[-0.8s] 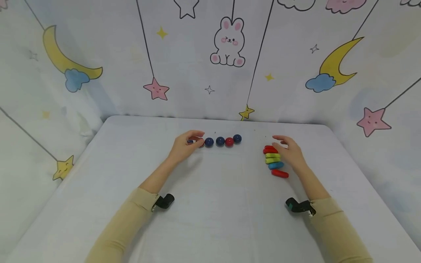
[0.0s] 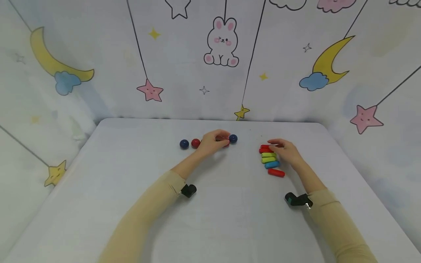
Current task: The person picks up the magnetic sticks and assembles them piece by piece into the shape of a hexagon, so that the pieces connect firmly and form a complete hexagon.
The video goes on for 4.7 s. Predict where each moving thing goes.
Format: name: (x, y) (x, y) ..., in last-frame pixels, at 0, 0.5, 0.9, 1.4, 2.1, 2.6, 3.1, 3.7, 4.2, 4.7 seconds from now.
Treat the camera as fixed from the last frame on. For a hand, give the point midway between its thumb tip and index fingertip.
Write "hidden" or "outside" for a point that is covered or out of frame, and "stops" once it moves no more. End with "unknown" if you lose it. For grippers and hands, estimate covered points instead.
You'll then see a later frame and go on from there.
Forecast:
dark blue magnetic ball: (233, 138) (233, 139) (233, 138) (235, 138) (228, 163) (208, 174) (195, 185) stops
red magnetic stick: (266, 147) (266, 147) (266, 147) (266, 147) (266, 147) (266, 147) (265, 146) (253, 146) (237, 155) (224, 168)
left hand: (230, 138) (237, 133) (238, 136) (239, 138) (231, 163) (212, 174) (199, 186) stops
right hand: (272, 144) (273, 146) (273, 146) (273, 146) (273, 146) (273, 145) (271, 145) (257, 145) (241, 155) (227, 169)

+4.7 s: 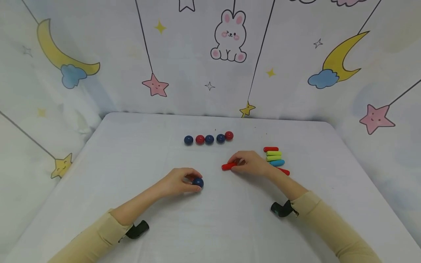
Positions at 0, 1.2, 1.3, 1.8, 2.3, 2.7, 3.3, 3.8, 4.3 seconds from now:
red magnetic stick: (229, 166) (212, 179) stops
red magnetic ball: (229, 136) (229, 136) (229, 136) (229, 136) (229, 136) (229, 136) (229, 135) (230, 140) (229, 162)
right hand: (232, 166) (214, 180) (214, 180) (212, 180) (231, 164) (244, 143) (230, 136) (231, 140) (230, 162)

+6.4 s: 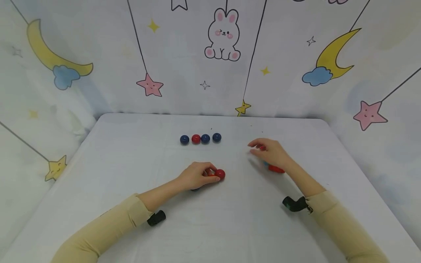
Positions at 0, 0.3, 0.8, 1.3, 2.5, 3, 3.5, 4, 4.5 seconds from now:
dark blue magnetic ball: (195, 188) (194, 187) (195, 188) (194, 188) (183, 191) hidden hidden hidden hidden
red magnetic ball: (220, 175) (220, 174) (220, 174) (219, 174) (211, 173) (208, 174) stops
red magnetic stick: (263, 148) (265, 147) (254, 146) (235, 162) (221, 172) (219, 174) (219, 174) (218, 172) (217, 171)
dark blue magnetic ball: (216, 137) (216, 137) (216, 137) (216, 137) (216, 137) (216, 137) (217, 138) (226, 156) (229, 167)
right hand: (251, 150) (269, 144) (257, 147) (237, 163) (221, 174) (222, 142) (218, 138) (228, 156) (231, 167)

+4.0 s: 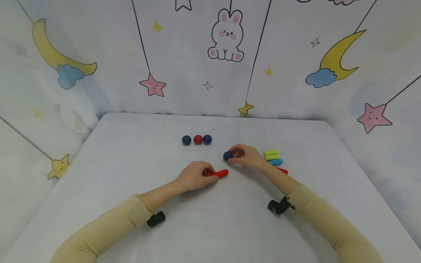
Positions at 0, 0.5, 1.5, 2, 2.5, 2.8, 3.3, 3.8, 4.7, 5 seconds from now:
red magnetic stick: hidden hidden hidden hidden (198, 184) (191, 186) (187, 187) hidden hidden hidden
red magnetic ball: (209, 174) (207, 173) hidden hidden hidden hidden (199, 182) (192, 184) hidden hidden
dark blue magnetic ball: (228, 156) (231, 168) (232, 168) (231, 168) (230, 168) (227, 167) (223, 167) (215, 167) stops
yellow-green magnetic stick: (271, 153) (271, 153) (271, 153) (271, 153) (267, 151) (253, 154) (234, 164) (227, 165) (224, 166) (224, 166)
left hand: (217, 178) (216, 176) (232, 169) (231, 169) (230, 169) (227, 168) (224, 169) stops
right hand: (230, 156) (233, 168) (235, 168) (271, 149) (266, 151) (252, 156) (232, 165) (227, 166) (210, 140) (208, 140)

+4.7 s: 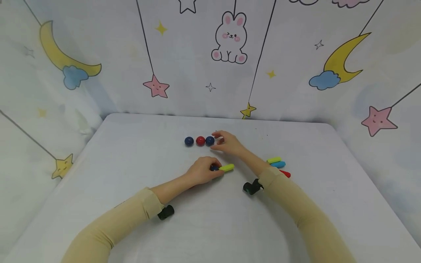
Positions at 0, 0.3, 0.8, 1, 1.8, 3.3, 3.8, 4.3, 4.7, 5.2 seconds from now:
dark blue magnetic ball: (210, 141) (210, 141) (230, 154) (236, 160) (238, 164) (238, 165) (233, 166) (224, 165) (221, 165) (218, 165)
yellow-green magnetic stick: (274, 160) (274, 160) (274, 160) (274, 160) (274, 160) (255, 161) (245, 164) (237, 164) (233, 165) (231, 165)
left hand: (223, 171) (224, 171) (224, 171) (223, 171) (230, 166) (237, 167) (233, 167) (232, 167) (230, 169) (227, 168)
right hand: (213, 141) (210, 141) (231, 154) (237, 159) (239, 164) (256, 162) (245, 165) (237, 166) (233, 164) (219, 145)

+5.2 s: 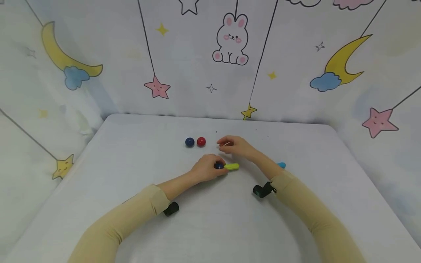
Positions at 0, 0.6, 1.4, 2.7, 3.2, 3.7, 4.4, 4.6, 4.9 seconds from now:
dark blue magnetic ball: hidden hidden hidden (138, 202) (140, 209) (165, 215) (192, 209) stops
red magnetic stick: hidden hidden hidden (152, 195) (156, 195) (168, 200) (187, 195) (188, 197) hidden
red magnetic ball: hidden hidden hidden hidden (168, 188) (171, 184) (183, 181) stops
red magnetic stick: hidden hidden hidden (181, 179) (180, 181) (181, 174) (187, 169) stops
dark blue magnetic ball: hidden hidden hidden (192, 173) (192, 173) (191, 164) (190, 158) stops
yellow-green magnetic stick: hidden hidden hidden (204, 168) (204, 167) (203, 161) (202, 158) stops
dark blue magnetic ball: (219, 167) (218, 167) (216, 164) (215, 162) (216, 162) (215, 159) stops
yellow-green magnetic stick: (232, 167) (229, 167) (229, 164) (228, 160) stops
red magnetic ball: (201, 142) (202, 141) (237, 154) (240, 157) stops
left hand: (228, 170) (226, 169) (226, 167) (180, 180) (159, 201) (171, 197) (187, 195) (193, 206) (196, 209)
right hand: (220, 146) (203, 141) (238, 155) (240, 158) stops

